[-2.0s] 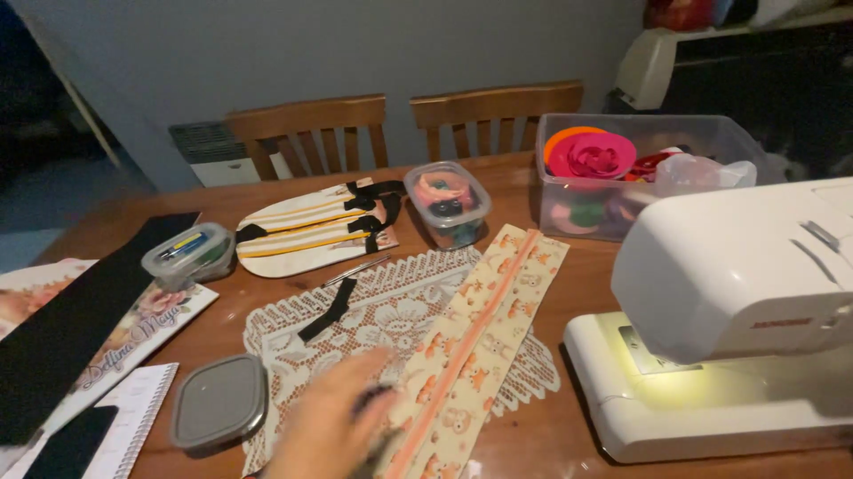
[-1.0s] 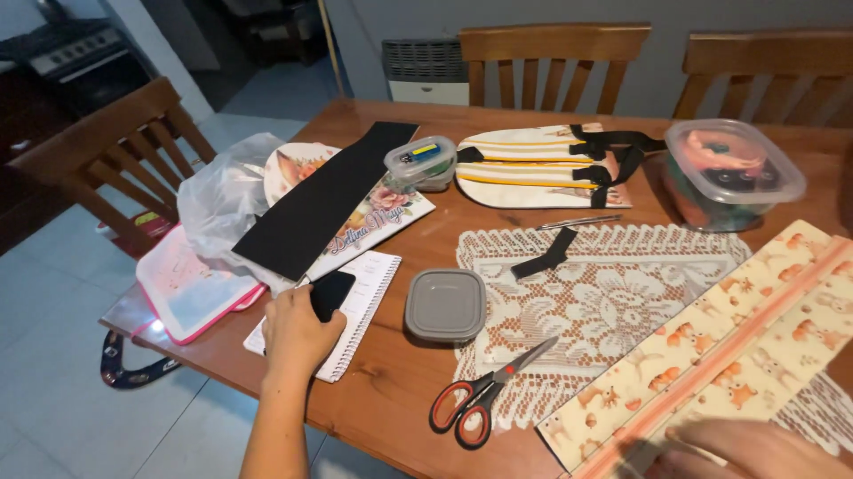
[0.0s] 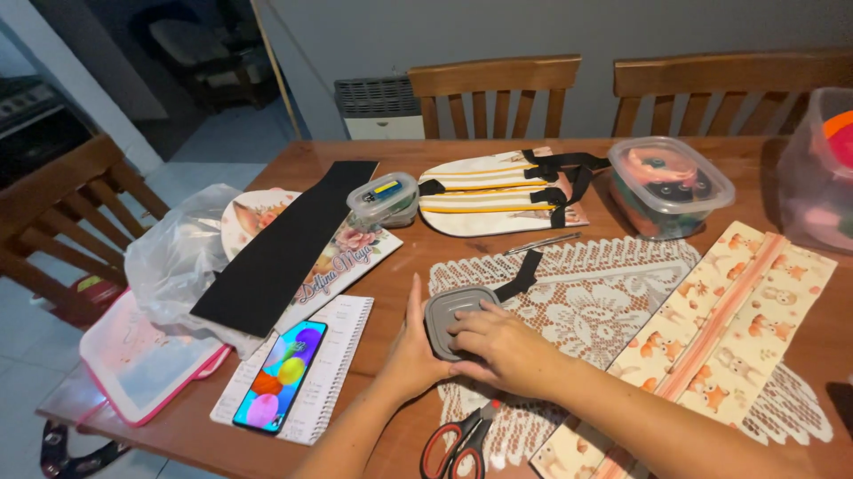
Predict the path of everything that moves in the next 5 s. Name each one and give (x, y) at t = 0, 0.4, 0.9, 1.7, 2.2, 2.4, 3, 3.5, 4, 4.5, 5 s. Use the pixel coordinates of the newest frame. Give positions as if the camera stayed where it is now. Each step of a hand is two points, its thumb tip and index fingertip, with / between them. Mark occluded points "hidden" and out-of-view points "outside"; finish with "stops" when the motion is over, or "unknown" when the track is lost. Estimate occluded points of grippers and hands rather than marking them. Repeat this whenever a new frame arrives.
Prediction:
small clear plastic container: (446, 349) (451, 342) (449, 345) (446, 343) (443, 343) (444, 343) (451, 347) (451, 335) (452, 332) (455, 339) (477, 347)
gray square lid: (460, 317) (466, 316) (455, 321) (448, 321) (453, 325) (456, 326) (470, 326) (480, 309) (513, 291) stops
left hand: (474, 366)/(410, 276) (458, 355)/(409, 273) (469, 366)/(400, 282) (467, 356)/(406, 284) (470, 351)/(397, 281) (471, 352)/(402, 285) (480, 365)/(433, 307) (470, 365)/(431, 304) (466, 372)/(426, 295) (478, 389)/(430, 308) (471, 338)/(475, 329)
right hand: (452, 371)/(454, 348) (450, 361)/(452, 332) (478, 341)/(460, 324) (480, 338)/(455, 324) (447, 364)/(450, 328) (447, 361)/(451, 326) (480, 326)/(477, 329) (498, 298)/(489, 310) (547, 260)/(541, 262) (474, 332)/(479, 323) (497, 310)/(483, 296)

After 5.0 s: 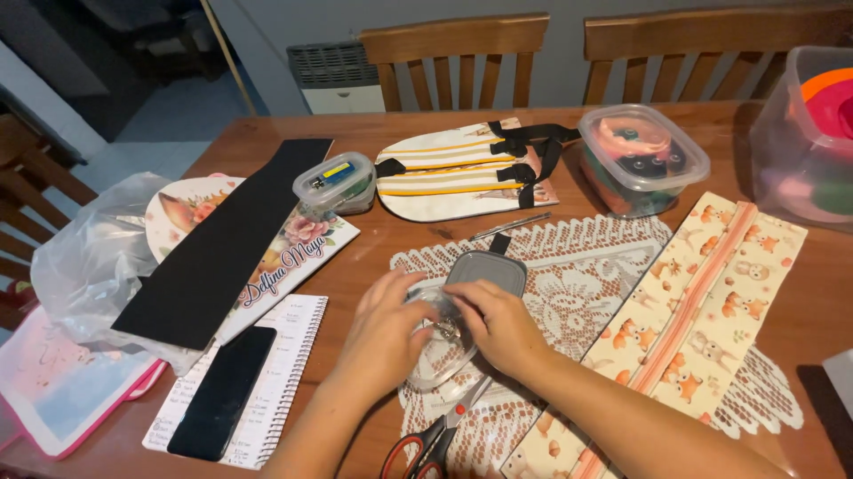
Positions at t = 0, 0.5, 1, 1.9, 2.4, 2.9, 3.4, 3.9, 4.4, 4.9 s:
small clear plastic container: (439, 346) (444, 350) (432, 347) (432, 347) (432, 347) (445, 371) (456, 378) (458, 384) (462, 383) (467, 375)
silver metal zipper pull: hidden hidden (399, 292) (390, 295) (386, 297) stops
left hand: (432, 337)/(436, 327) (439, 324)/(439, 326) (395, 278)/(399, 279) (375, 298)/(381, 300) (382, 293)/(382, 291) (420, 329)/(430, 314) (428, 334)/(434, 329) (426, 338)/(437, 335) stops
right hand: (459, 305)/(443, 290) (459, 304)/(448, 295) (465, 300)/(456, 296) (472, 318)/(482, 311) (476, 323)/(477, 321) (454, 336)/(459, 331) (473, 369)/(480, 364) (452, 367)/(458, 358) (455, 352)/(462, 353) (469, 340)/(463, 338)

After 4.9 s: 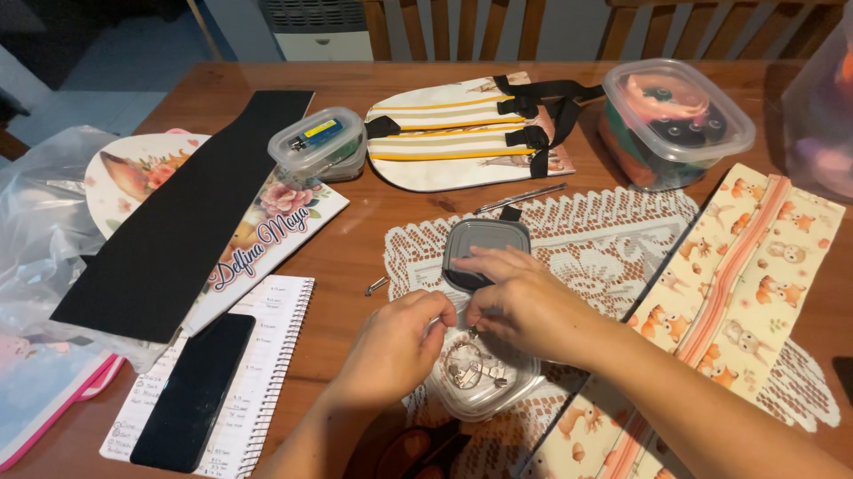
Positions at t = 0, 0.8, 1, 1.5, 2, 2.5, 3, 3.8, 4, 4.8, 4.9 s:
small clear plastic container: (478, 369) (491, 376) (491, 373) (491, 377) (488, 379) (485, 381) (491, 373) (500, 364) stops
silver metal zipper pull: hidden hidden hidden (464, 337) hidden hidden hidden (475, 306) stops
left hand: (434, 328)/(448, 326) (465, 348)/(462, 351) (460, 340)/(459, 344) (463, 349)/(466, 339) (458, 344)/(456, 348) (458, 346)/(457, 353) (466, 348)/(464, 334) (471, 310)/(472, 302) (467, 312)/(470, 308) (474, 310)/(474, 304) (475, 310)/(476, 305)
right hand: (479, 329)/(473, 327) (499, 350)/(495, 350) (506, 359)/(499, 353) (505, 358)/(499, 357) (480, 344)/(471, 332) (479, 351)/(469, 334) (483, 340)/(482, 339) (482, 297)/(482, 307) (481, 304)/(482, 303) (484, 307)/(483, 308) (484, 305)/(485, 311)

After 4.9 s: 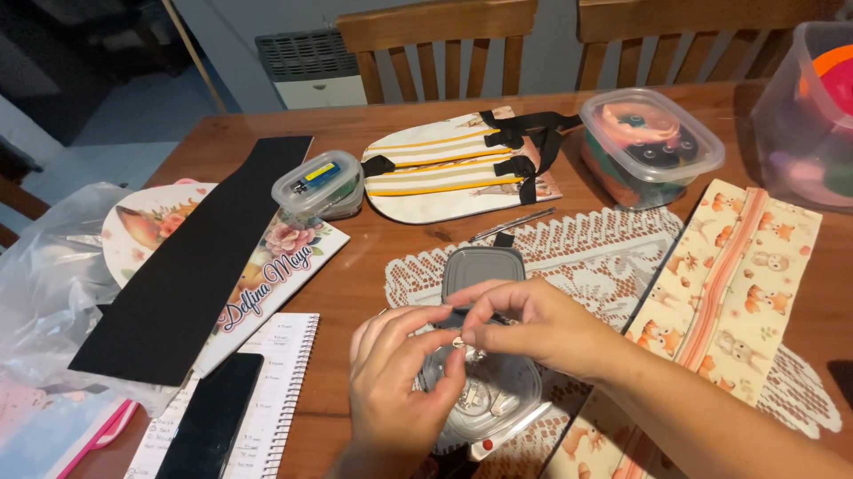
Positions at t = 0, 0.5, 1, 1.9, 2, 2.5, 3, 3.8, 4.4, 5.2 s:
silver metal zipper pull: (460, 342) (462, 344) (466, 365) (456, 361) (455, 360) (454, 361) (455, 360) (455, 362) (456, 363) (462, 373)
left hand: (457, 342)/(457, 338) (459, 346)/(458, 337) (461, 377)/(462, 368) (451, 370)/(453, 357) (452, 371)/(453, 360) (448, 373)/(454, 359) (450, 371)/(453, 360) (449, 374)/(452, 363) stops
right hand: (468, 337)/(470, 342) (464, 336)/(463, 346) (500, 363)/(497, 363) (499, 397)/(495, 394) (500, 379)/(502, 378) (488, 353)/(495, 351) (496, 374)/(485, 369) (493, 373)/(492, 365) (502, 398)/(496, 375) (481, 393)/(486, 367)

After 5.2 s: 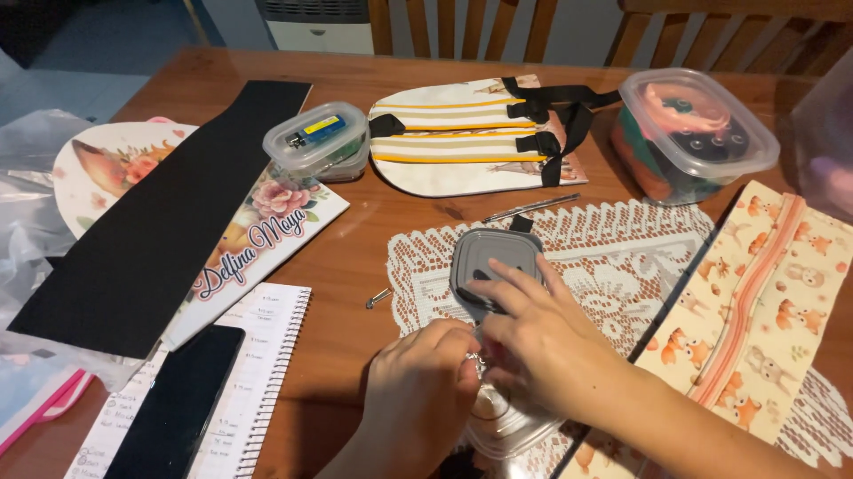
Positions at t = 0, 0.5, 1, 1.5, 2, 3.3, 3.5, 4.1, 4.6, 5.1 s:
small clear plastic container: (507, 406) (507, 406) (514, 382) (488, 329) (484, 344) (334, 263) (257, 261) (268, 309) stops
gray square lid: (496, 267) (496, 267) (492, 267) (544, 208) (485, 311) (333, 237) (256, 239) (260, 269) stops
fox-print fabric panel with pink zipper: (720, 366) (720, 366) (720, 366) (720, 366) (720, 366) (720, 366) (720, 366) (720, 366) (700, 390) (763, 367)
left hand: (464, 367)/(470, 348) (494, 419)/(483, 327) (494, 453)/(506, 306) (500, 387)/(447, 264) (500, 385)/(460, 266) (373, 272)/(301, 200) (311, 258)/(223, 224) (399, 285)/(394, 263) (418, 289)/(416, 262) (475, 336)/(522, 280)
right hand: (492, 383)/(501, 356) (529, 302)/(519, 288) (498, 314)/(496, 251) (577, 214)/(570, 204) (502, 287)/(508, 269) (526, 259)/(520, 224) (518, 265)/(507, 236) (597, 346)/(577, 330) outside/(565, 435) (642, 374)/(677, 369)

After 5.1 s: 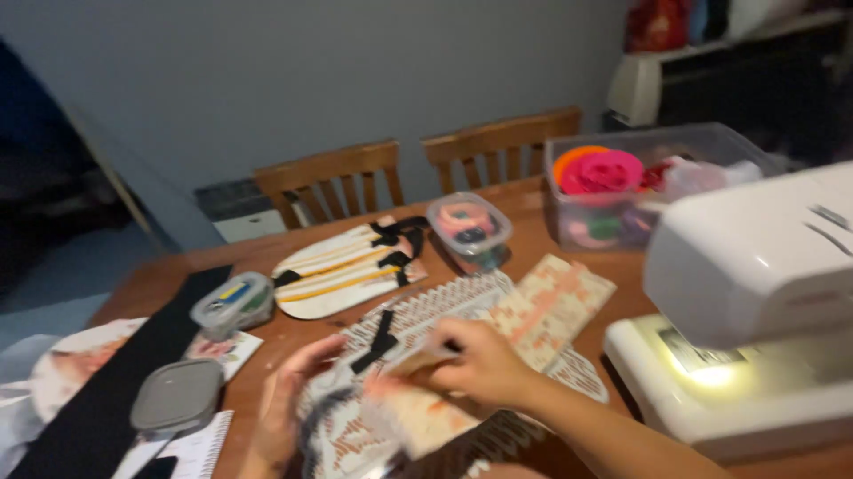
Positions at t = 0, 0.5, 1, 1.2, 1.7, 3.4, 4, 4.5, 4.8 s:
red and black scissors: hidden hidden hidden hidden hidden (381, 438) (471, 299) (396, 284) (452, 284)
fox-print fabric panel with pink zipper: (500, 353) (489, 340) (463, 365) (462, 369) (474, 384) hidden (511, 400) (415, 365) (418, 364)
left hand: (293, 376)/(339, 343) (427, 311)/(419, 278) (448, 321)/(450, 313) (449, 315)/(451, 323) (441, 309)/(442, 316) unknown
right hand: (420, 378)/(438, 368) (463, 336)/(483, 326) (458, 315)/(453, 312) (460, 327)/(464, 326) (453, 320)/(455, 319) (417, 416)/(410, 406) (474, 300)/(469, 285) (440, 374)/(428, 365) (476, 340)/(467, 334)

